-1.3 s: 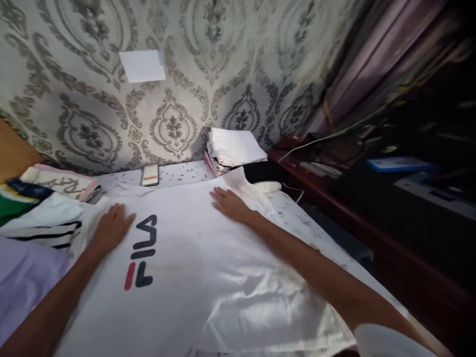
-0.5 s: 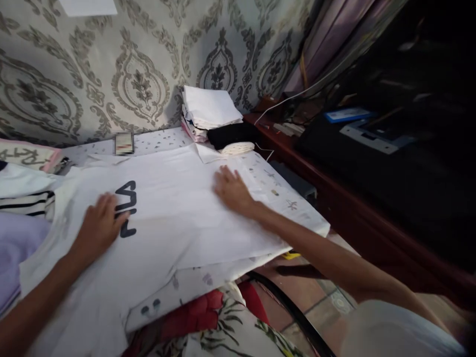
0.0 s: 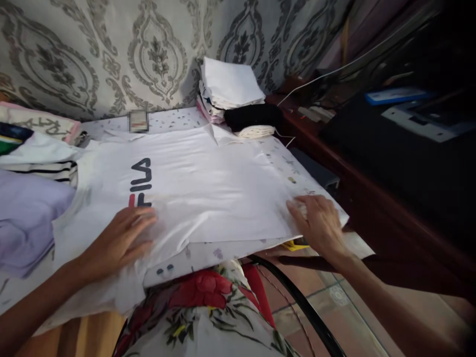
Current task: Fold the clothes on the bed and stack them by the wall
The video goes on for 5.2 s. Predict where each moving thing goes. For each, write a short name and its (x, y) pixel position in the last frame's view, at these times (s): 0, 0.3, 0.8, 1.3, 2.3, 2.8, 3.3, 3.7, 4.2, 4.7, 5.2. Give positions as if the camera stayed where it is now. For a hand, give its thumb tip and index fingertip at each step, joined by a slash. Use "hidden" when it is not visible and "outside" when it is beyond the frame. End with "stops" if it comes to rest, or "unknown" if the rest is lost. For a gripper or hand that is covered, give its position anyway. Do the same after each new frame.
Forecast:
white FILA t-shirt: (190, 193) (189, 194) (192, 202) (195, 197) (190, 200) (191, 202) (195, 200) (192, 196) (188, 190) (192, 202) (195, 202)
left hand: (149, 241)/(155, 224) (139, 269)/(148, 269) (132, 274)/(136, 279) (111, 233)/(116, 216) (40, 253)/(59, 235) (125, 224)/(128, 201) (112, 189)/(117, 185) (125, 141)/(130, 138) (105, 118)/(111, 119) (109, 197)/(120, 198) (87, 154)/(85, 161)
right hand: (286, 203)/(292, 198) (285, 221)/(299, 231) (297, 223)/(307, 226) unknown

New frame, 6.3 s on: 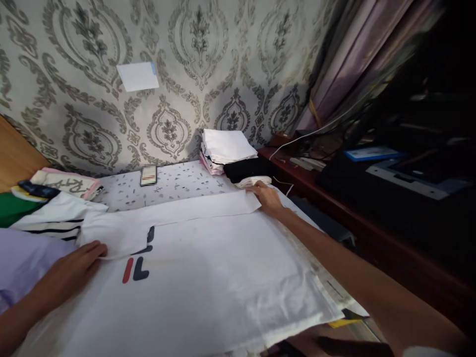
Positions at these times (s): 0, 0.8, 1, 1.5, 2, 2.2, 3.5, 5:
left hand: (95, 260)/(105, 255) (130, 222)/(132, 213) (120, 224)/(117, 214) (129, 225)/(129, 213) (139, 228)/(140, 214) (124, 226)/(123, 214) (193, 219)/(196, 211) (143, 225)/(146, 211)
right hand: (254, 195)/(246, 191) (232, 196)/(227, 191) (233, 203)/(232, 193) (236, 202)/(234, 194) (173, 232)/(168, 223) (163, 237)/(157, 228) (201, 207)/(199, 200) (243, 205)/(241, 195)

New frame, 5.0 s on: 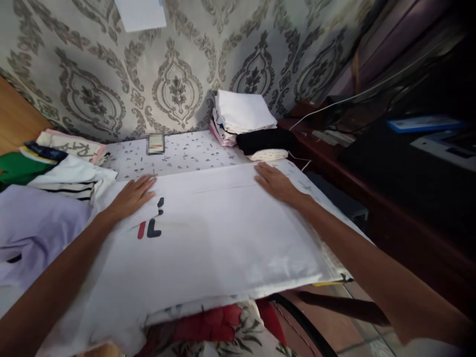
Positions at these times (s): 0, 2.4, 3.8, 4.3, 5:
white FILA t-shirt: (205, 228) (208, 208) (207, 208) (204, 211) (200, 207)
left hand: (153, 191)/(155, 180) (108, 216)/(106, 211) (71, 254)/(67, 261) (68, 240)/(72, 240) (140, 197)/(138, 195)

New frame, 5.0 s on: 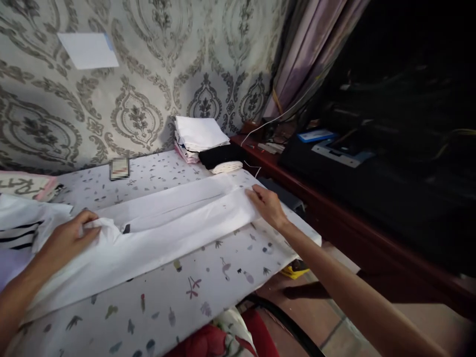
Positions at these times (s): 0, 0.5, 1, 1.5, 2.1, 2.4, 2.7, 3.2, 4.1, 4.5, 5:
white FILA t-shirt: (167, 226) (165, 225) (169, 222) (175, 219) (173, 220) (176, 218) (172, 219) (175, 221) (164, 229) (165, 224) (175, 223)
left hand: (101, 228)/(99, 227) (106, 219)/(108, 219) (80, 223)/(85, 219) (90, 235)/(97, 225) (73, 224)/(81, 222) (70, 228)/(82, 227) (94, 242)/(103, 228) (80, 267)/(81, 249) (95, 246)/(100, 229) (91, 247)/(96, 230) (71, 246)/(80, 232)
right hand: (246, 192)/(256, 202) (247, 204)/(250, 210) (210, 207)/(206, 207) (112, 227)/(113, 225) (110, 227)/(116, 221) (123, 221)/(118, 217) (104, 235)/(94, 227) (99, 257)/(99, 237) (162, 229)/(159, 212) (235, 196)/(231, 186) (238, 193)/(239, 188)

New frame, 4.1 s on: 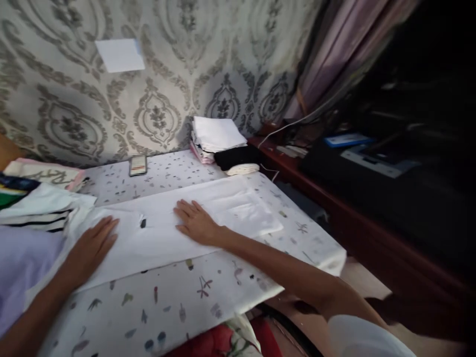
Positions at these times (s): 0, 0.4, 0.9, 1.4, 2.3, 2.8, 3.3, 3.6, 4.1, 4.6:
white FILA t-shirt: (178, 226) (180, 221) (190, 222) (191, 220) (190, 221) (188, 220) (208, 215) stops
left hand: (116, 235)/(121, 220) (113, 236)/(118, 221) (97, 233)/(105, 221) (81, 213)/(80, 213) (81, 212)/(74, 213) (95, 199)/(86, 198) (171, 191)/(166, 189) (161, 189)/(163, 190) (170, 223)/(174, 210) (142, 210)/(144, 200)
right hand: (177, 226)/(175, 209) (251, 199)/(248, 189) (254, 197)/(255, 191) (55, 322)/(64, 300) (50, 296)/(58, 284) (80, 274)/(72, 272) (164, 250)/(168, 247) (166, 247)/(167, 245) (157, 202)/(154, 196) (158, 202)/(158, 195)

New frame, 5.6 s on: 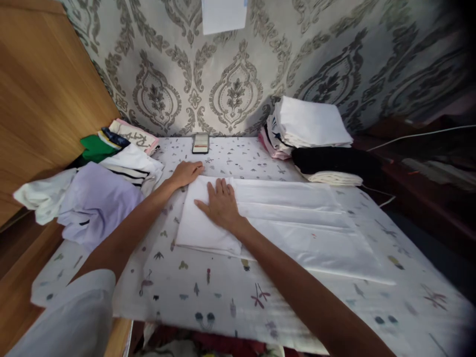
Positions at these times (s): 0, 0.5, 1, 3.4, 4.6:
white FILA t-shirt: (275, 220) (272, 221) (266, 219) (299, 221) (297, 225)
left hand: (204, 167)/(202, 172) (182, 246)/(180, 243) (178, 220)/(175, 217) (280, 216)/(281, 200) (272, 233)/(273, 205)
right hand: (195, 198)/(209, 181) (206, 190)/(213, 181) (222, 180)/(219, 175) (282, 194)/(283, 188) (272, 188)/(265, 180)

